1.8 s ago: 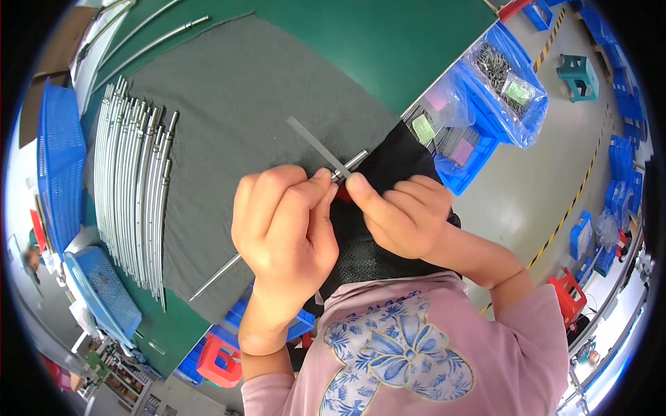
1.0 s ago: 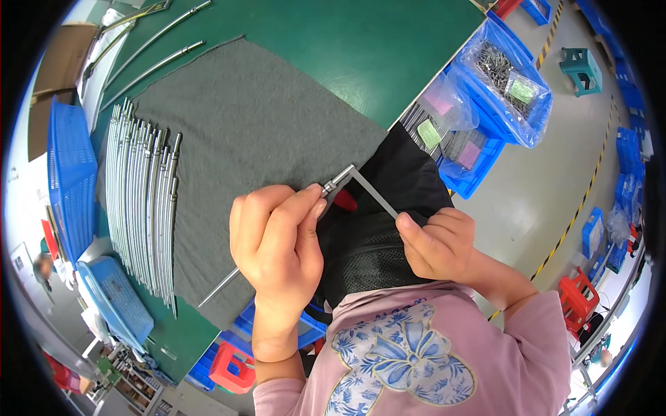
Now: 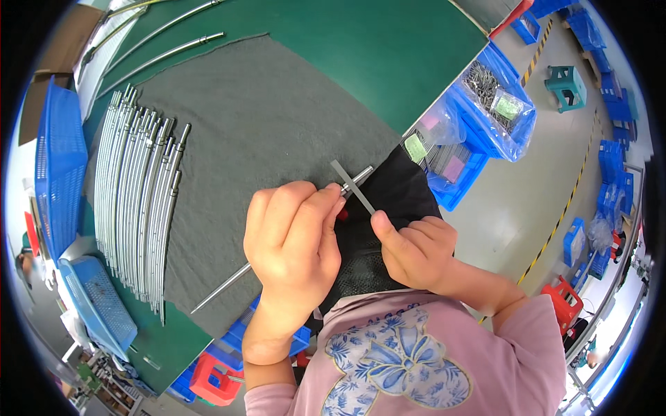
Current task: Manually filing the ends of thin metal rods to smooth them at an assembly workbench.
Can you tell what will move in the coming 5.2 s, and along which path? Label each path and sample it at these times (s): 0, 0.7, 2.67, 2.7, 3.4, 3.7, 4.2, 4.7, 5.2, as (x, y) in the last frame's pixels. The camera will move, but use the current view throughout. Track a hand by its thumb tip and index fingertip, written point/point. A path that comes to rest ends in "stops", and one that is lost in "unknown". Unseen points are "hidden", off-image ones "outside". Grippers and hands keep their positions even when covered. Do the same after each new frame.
flat metal hand file: (354, 188) (344, 156) (360, 178) (365, 182) (375, 160) (354, 168) (329, 146) (380, 202) (413, 114)
right hand: (388, 227)/(369, 203) (367, 201)/(358, 186) (374, 202)/(366, 191) (372, 200)/(364, 190) (398, 209)/(390, 187) (392, 215)/(379, 194) (393, 213)/(362, 184) (419, 233)/(402, 216) (401, 185)/(389, 159)

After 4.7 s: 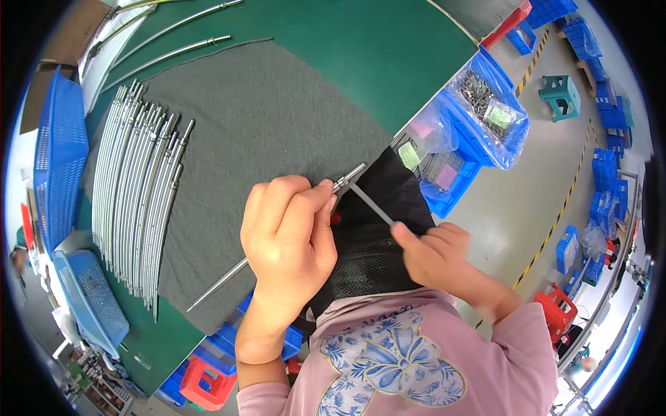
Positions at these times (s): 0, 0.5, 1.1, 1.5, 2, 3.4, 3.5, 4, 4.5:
flat metal hand file: (374, 205) (407, 121) (361, 118) (362, 136) (364, 143) (421, 109) (422, 113) (401, 119) (370, 149)
thin metal rod with collar: (277, 236) (277, 233) (282, 241) (276, 260) (268, 270) (165, 63) (161, 62) (165, 57) (165, 57)
thin metal rod with collar: (161, 244) (161, 244) (161, 244) (161, 244) (161, 244) (161, 244) (161, 244) (161, 244) (151, 264)
left hand: (324, 196)/(326, 189) (320, 201)/(318, 191) (324, 217)/(319, 204) (327, 224)/(328, 218) (331, 233)/(329, 225) (219, 45)/(221, 39) (213, 50)/(220, 41) (196, 162)/(189, 156) (178, 201)/(174, 201)
right hand: (411, 237)/(395, 218) (394, 188)/(383, 161) (356, 189)/(364, 177) (362, 199)/(369, 191) (367, 206)/(374, 200) (461, 161)/(437, 152) (458, 163)/(435, 155) (448, 165)/(426, 150) (410, 179)/(395, 160)

